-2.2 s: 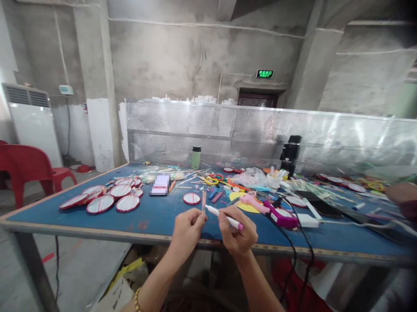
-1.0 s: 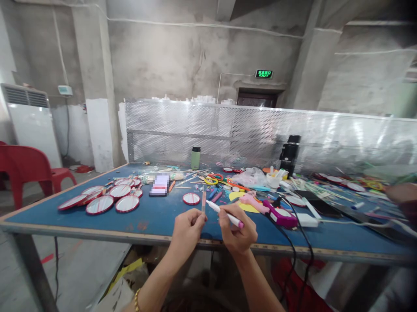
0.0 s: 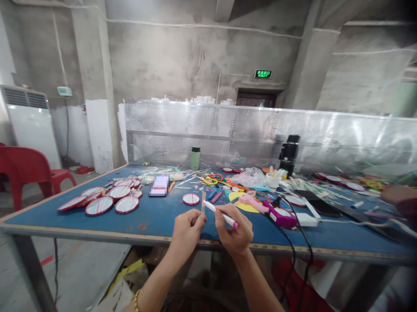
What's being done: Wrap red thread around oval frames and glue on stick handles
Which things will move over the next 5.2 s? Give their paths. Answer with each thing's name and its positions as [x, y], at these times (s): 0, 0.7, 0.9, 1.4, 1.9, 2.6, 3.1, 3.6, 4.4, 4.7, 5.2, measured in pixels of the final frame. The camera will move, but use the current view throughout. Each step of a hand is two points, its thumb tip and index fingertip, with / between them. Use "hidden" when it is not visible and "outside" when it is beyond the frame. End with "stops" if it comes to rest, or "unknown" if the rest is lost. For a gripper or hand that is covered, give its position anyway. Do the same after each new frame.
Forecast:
white marker with pink end: [222, 215] [223, 215] [223, 215] [223, 216] [224, 217] [221, 218] [231, 207] [229, 201] [223, 207] stops
right hand: [218, 213]/[215, 213] [220, 214]/[217, 214] [220, 213]/[217, 213] [221, 214]/[218, 215] [221, 214]/[218, 216] [218, 215]/[213, 211] [225, 205]/[225, 200] [227, 197]/[224, 198] [219, 202]/[214, 201] stops

